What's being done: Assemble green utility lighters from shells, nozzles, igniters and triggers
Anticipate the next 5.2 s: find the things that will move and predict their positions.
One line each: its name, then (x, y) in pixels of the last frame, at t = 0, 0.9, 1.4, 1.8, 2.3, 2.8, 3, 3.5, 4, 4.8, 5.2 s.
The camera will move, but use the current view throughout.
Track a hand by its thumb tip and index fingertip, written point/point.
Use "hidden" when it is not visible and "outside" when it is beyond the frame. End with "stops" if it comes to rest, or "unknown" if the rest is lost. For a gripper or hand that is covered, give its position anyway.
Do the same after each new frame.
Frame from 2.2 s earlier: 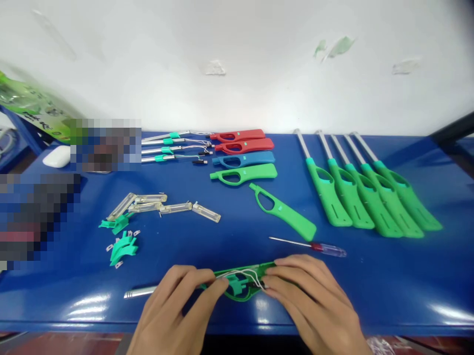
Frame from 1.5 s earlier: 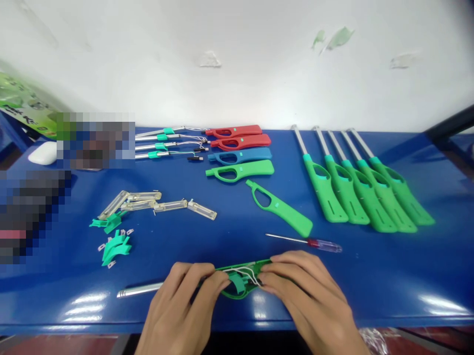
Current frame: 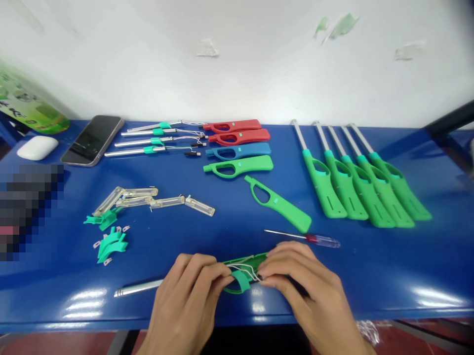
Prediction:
left hand: (219, 270)/(227, 277) (215, 272)/(228, 272) (214, 271)/(227, 274) (200, 280)/(227, 274) (219, 297)/(231, 283) (226, 287)/(230, 278) (227, 288)/(230, 279) (210, 282)/(225, 276) (198, 285)/(220, 271) (220, 295)/(223, 273) (224, 292)/(223, 274)
right hand: (263, 272)/(262, 279) (267, 273)/(258, 276) (267, 279)/(259, 278) (271, 284)/(257, 278) (269, 282)/(257, 280) (268, 281)/(257, 280) (266, 282)/(258, 278) (269, 280)/(260, 280) (269, 281)/(257, 281) (267, 281)/(257, 288) (268, 283)/(255, 296)

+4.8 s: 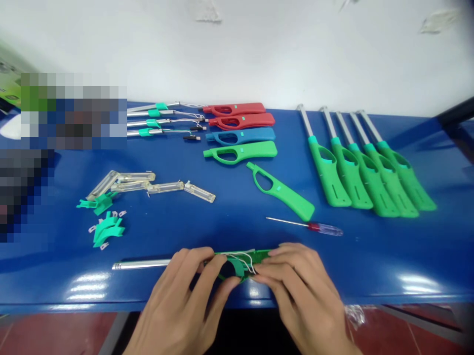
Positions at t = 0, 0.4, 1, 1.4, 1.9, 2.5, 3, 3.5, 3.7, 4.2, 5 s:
green lighter body with metal nozzle: (230, 261) (230, 263) (229, 263) (229, 263) (230, 263) (236, 263) (235, 264) (235, 264) (235, 264) (238, 262) (242, 263)
left hand: (220, 280)/(223, 259) (223, 277)/(223, 259) (226, 277)/(224, 262) (227, 278)/(229, 264) (222, 280)/(229, 262) (196, 281)/(227, 259) (202, 291)/(225, 266) (195, 290)/(224, 262) (188, 293)/(221, 264) (195, 282)/(229, 258) (196, 277)/(233, 259)
right hand: (268, 266)/(258, 274) (269, 268)/(256, 281) (268, 268)/(256, 277) (266, 275)/(256, 270) (262, 277)/(258, 266) (260, 277)/(243, 264) (264, 273)/(244, 268) (263, 273)/(246, 268) (264, 275)/(245, 268) (263, 273)/(247, 268) (261, 268)/(245, 267)

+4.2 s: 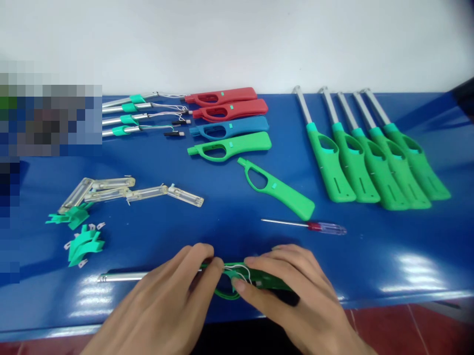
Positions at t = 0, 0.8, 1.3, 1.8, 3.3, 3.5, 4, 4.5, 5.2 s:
green lighter body with metal nozzle: (230, 274) (235, 273) (243, 270) (223, 272) (213, 278) stops
teal trigger piece: (234, 276) (237, 274) (243, 272) (236, 275) stops
clear plastic fuel tank: (186, 196) (186, 196) (186, 196) (186, 196) (186, 196) (186, 196) (185, 200) (237, 221) (255, 242)
right hand: (257, 288)/(239, 283) (254, 283)/(237, 281) (267, 281)/(243, 283) (260, 286)/(238, 279) (273, 245)/(258, 225) (244, 240)/(231, 216) (193, 201)/(198, 201) (248, 243)/(254, 225) (260, 256)/(253, 242)

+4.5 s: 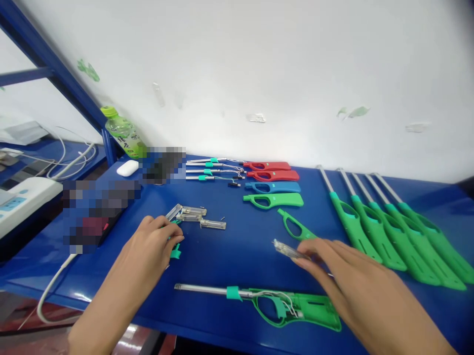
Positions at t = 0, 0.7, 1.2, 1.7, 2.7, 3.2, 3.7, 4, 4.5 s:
clear plastic fuel tank: (289, 251) (304, 270) (292, 293) (291, 293) (290, 298) (276, 295) (279, 297) (349, 286) (317, 305)
left hand: (179, 232)/(180, 242) (218, 247)/(221, 244) (253, 274)/(261, 293) (260, 269)/(244, 306) (256, 274)/(249, 315) (241, 274)/(245, 321) unknown
right hand: (303, 265)/(300, 259) (310, 279)/(302, 271) (293, 305)/(278, 277) (293, 307)/(279, 279) (287, 314)/(273, 280) (283, 313)/(262, 278) (289, 308)/(271, 282) (332, 303)/(324, 279) (306, 294)/(310, 309)

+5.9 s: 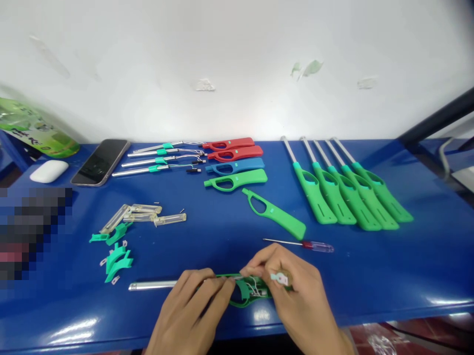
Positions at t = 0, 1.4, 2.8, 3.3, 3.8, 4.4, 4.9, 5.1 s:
left hand: (217, 302)/(236, 285) (237, 280)/(254, 274) (235, 286)/(255, 285) (240, 284)/(255, 281) (235, 283)/(256, 286) (228, 296)/(244, 280) (231, 305)/(246, 293) (239, 298)/(249, 279)
right hand: (258, 263)/(266, 290) (279, 273)/(273, 276) (271, 286)/(265, 284) (275, 284)/(267, 281) (279, 283)/(267, 285) (279, 283)/(269, 272) (290, 286)/(264, 271) (301, 286)/(265, 272)

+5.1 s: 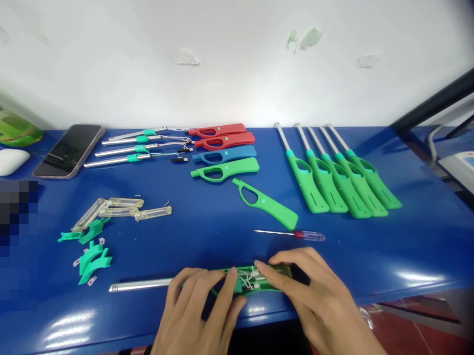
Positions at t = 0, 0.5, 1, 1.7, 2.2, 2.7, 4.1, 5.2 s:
green lighter body with metal nozzle: (224, 279) (225, 280) (224, 279) hidden hidden hidden (210, 285) (217, 296)
teal trigger piece: (238, 285) (238, 285) (238, 285) (238, 285) (238, 285) (238, 285) (236, 287) (242, 299)
green lighter shell half: (268, 204) (268, 204) (268, 204) (268, 204) (270, 209) (254, 278) (249, 283) (256, 298)
left hand: (228, 293)/(238, 273) (224, 299)/(247, 281) (227, 300)/(248, 280) unknown
right hand: (291, 277)/(255, 265) (293, 280)/(256, 263) (280, 279)/(272, 283) (285, 246)/(274, 234) (294, 217)/(260, 203) (298, 306)/(260, 276) (287, 291)/(249, 277) (288, 309)/(254, 285)

